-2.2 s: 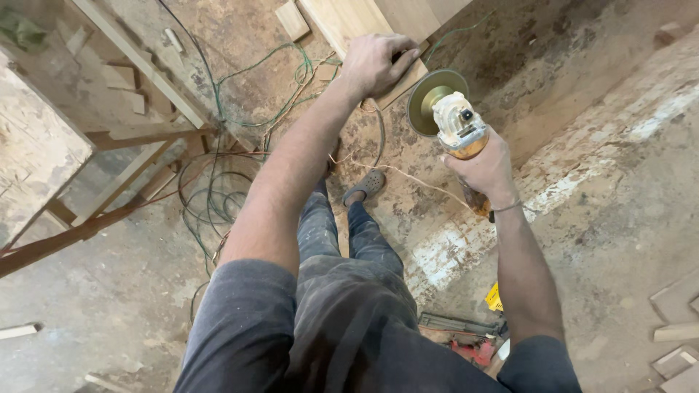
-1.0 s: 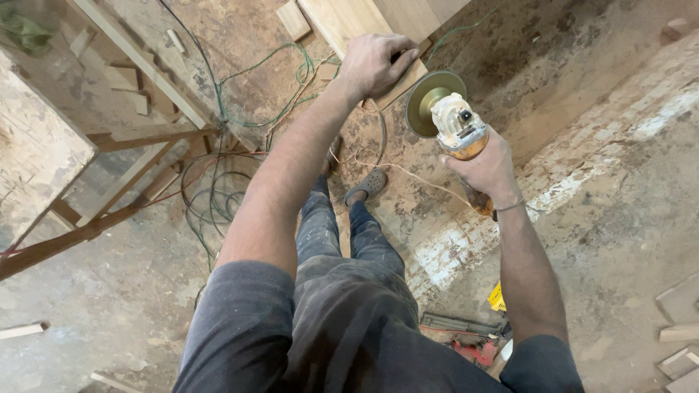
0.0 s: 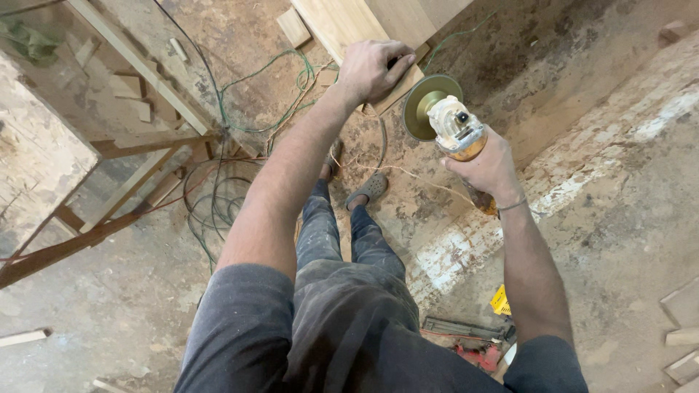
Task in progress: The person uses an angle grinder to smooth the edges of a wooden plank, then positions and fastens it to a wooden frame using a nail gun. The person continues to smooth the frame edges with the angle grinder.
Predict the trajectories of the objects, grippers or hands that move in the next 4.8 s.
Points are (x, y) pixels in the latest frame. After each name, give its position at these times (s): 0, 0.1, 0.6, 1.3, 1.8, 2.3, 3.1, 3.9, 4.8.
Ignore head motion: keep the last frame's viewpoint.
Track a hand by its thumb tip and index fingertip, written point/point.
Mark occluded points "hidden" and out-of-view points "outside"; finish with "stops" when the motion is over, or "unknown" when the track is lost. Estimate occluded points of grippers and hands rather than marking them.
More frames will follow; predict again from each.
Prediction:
angle grinder: (457, 133) (459, 131) (451, 138) (451, 139) (456, 134) (479, 136) (477, 184) (55, 185) outside
small wooden block: (398, 90) (398, 88) (398, 89) (399, 91) (399, 91) (396, 82) (397, 64) stops
left hand: (412, 56)/(409, 57) (412, 56)/(409, 57) (411, 56)/(408, 58) (414, 59)/(411, 60) (414, 58)/(411, 58) (416, 47)/(412, 49) (426, 228)/(432, 181) (167, 168)/(153, 167) (60, 166)/(34, 185)
right hand: (443, 158)/(461, 133) (445, 156)/(464, 131) (438, 166)/(456, 138) (440, 166)/(458, 140) (445, 162)/(465, 137) (461, 156)/(476, 132) (500, 147)/(487, 136) (140, 160)/(143, 144) (358, 157)/(372, 146)

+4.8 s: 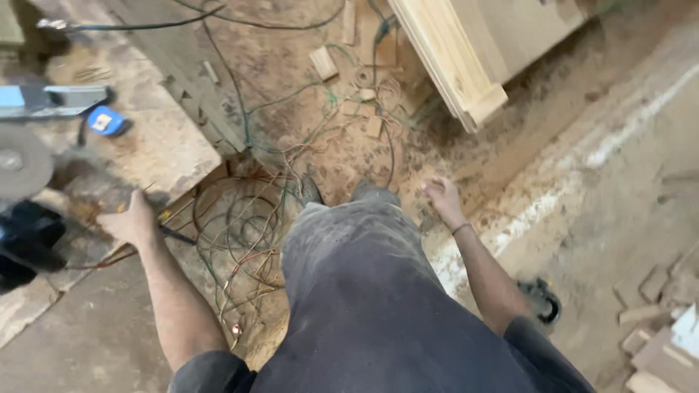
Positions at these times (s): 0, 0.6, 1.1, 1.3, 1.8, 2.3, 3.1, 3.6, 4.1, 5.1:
angle grinder: (71, 180) (193, 174) stops
small wooden block: (487, 104) (474, 107) (455, 146) (450, 136) hidden hidden hidden hidden hidden hidden
left hand: (136, 184)/(98, 203) (271, 178)/(236, 171) (442, 153)/(429, 147) (434, 130)/(441, 126) (446, 116)/(456, 113) (439, 124)/(442, 115) (451, 120)/(452, 109) (434, 121)/(437, 111) (418, 130)/(427, 116) (452, 123)/(431, 113)
right hand: (420, 180)/(425, 172) (458, 126)/(468, 95) (455, 139)/(454, 127) (453, 138)/(449, 121) (483, 103)/(464, 108) (473, 108)/(457, 110) (501, 91)/(485, 96) (473, 106)/(466, 109) (460, 107)/(457, 105) (460, 103)/(459, 104)

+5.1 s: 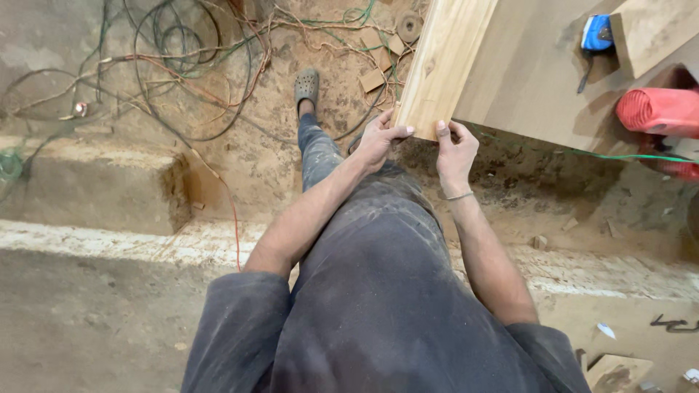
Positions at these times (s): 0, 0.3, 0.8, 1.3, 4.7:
small wooden block: hidden (411, 136) (385, 116) (441, 89) hidden
red circular saw: (663, 116) (663, 116) (663, 116) (663, 116) (389, 188)
left hand: (416, 124)/(413, 99) (401, 122)/(406, 108) (392, 112)/(384, 79) (421, 100)/(459, 69) unknown
right hand: (438, 114)/(440, 117) (438, 111)/(434, 111) (393, 129)/(402, 128) (669, 187)/(640, 159) (356, 227)/(370, 229)

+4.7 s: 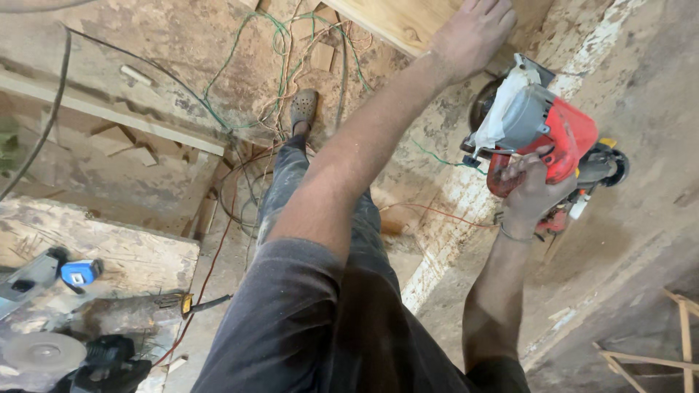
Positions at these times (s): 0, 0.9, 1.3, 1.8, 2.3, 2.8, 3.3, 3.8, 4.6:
small wooden block: hidden hidden hidden (483, 57) (441, 93) (406, 122) (444, 88) (459, 73) hidden
red circular saw: (531, 131) (534, 111) (552, 94) (656, 28) outside outside outside stops
right hand: (536, 158)/(547, 143) (551, 139)/(559, 132) (569, 123)/(577, 114) (668, 45)/(676, 28) outside outside outside (475, 55)/(459, 40) (445, 6)/(431, 23)

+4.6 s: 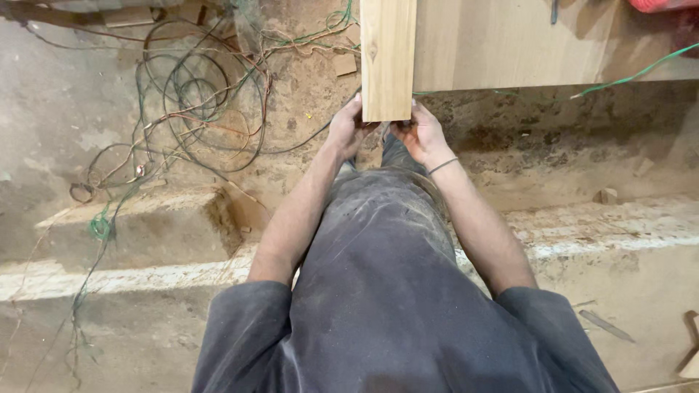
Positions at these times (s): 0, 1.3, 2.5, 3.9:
small wooden block: hidden (393, 108) (331, 50) (328, 83)
left hand: (362, 84)/(380, 84) (401, 77)/(405, 78) (330, 27)/(334, 34) (320, 93)/(324, 76)
right hand: (408, 84)/(395, 84) (404, 73)/(397, 68) (397, 79)/(395, 73) (336, 88)/(349, 76)

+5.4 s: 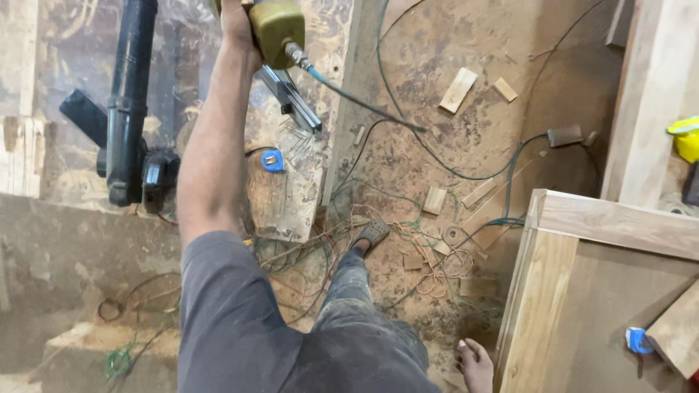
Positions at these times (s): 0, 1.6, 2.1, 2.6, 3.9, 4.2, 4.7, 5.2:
olive-green nail gun: (273, 46) (463, 375) (452, 370) outside stops
left hand: outside outside/(539, 392) outside unknown
right hand: (457, 331)/(461, 328) (475, 374)/(481, 365) (463, 351)/(465, 343) (495, 378)/(511, 386) outside outside outside outside

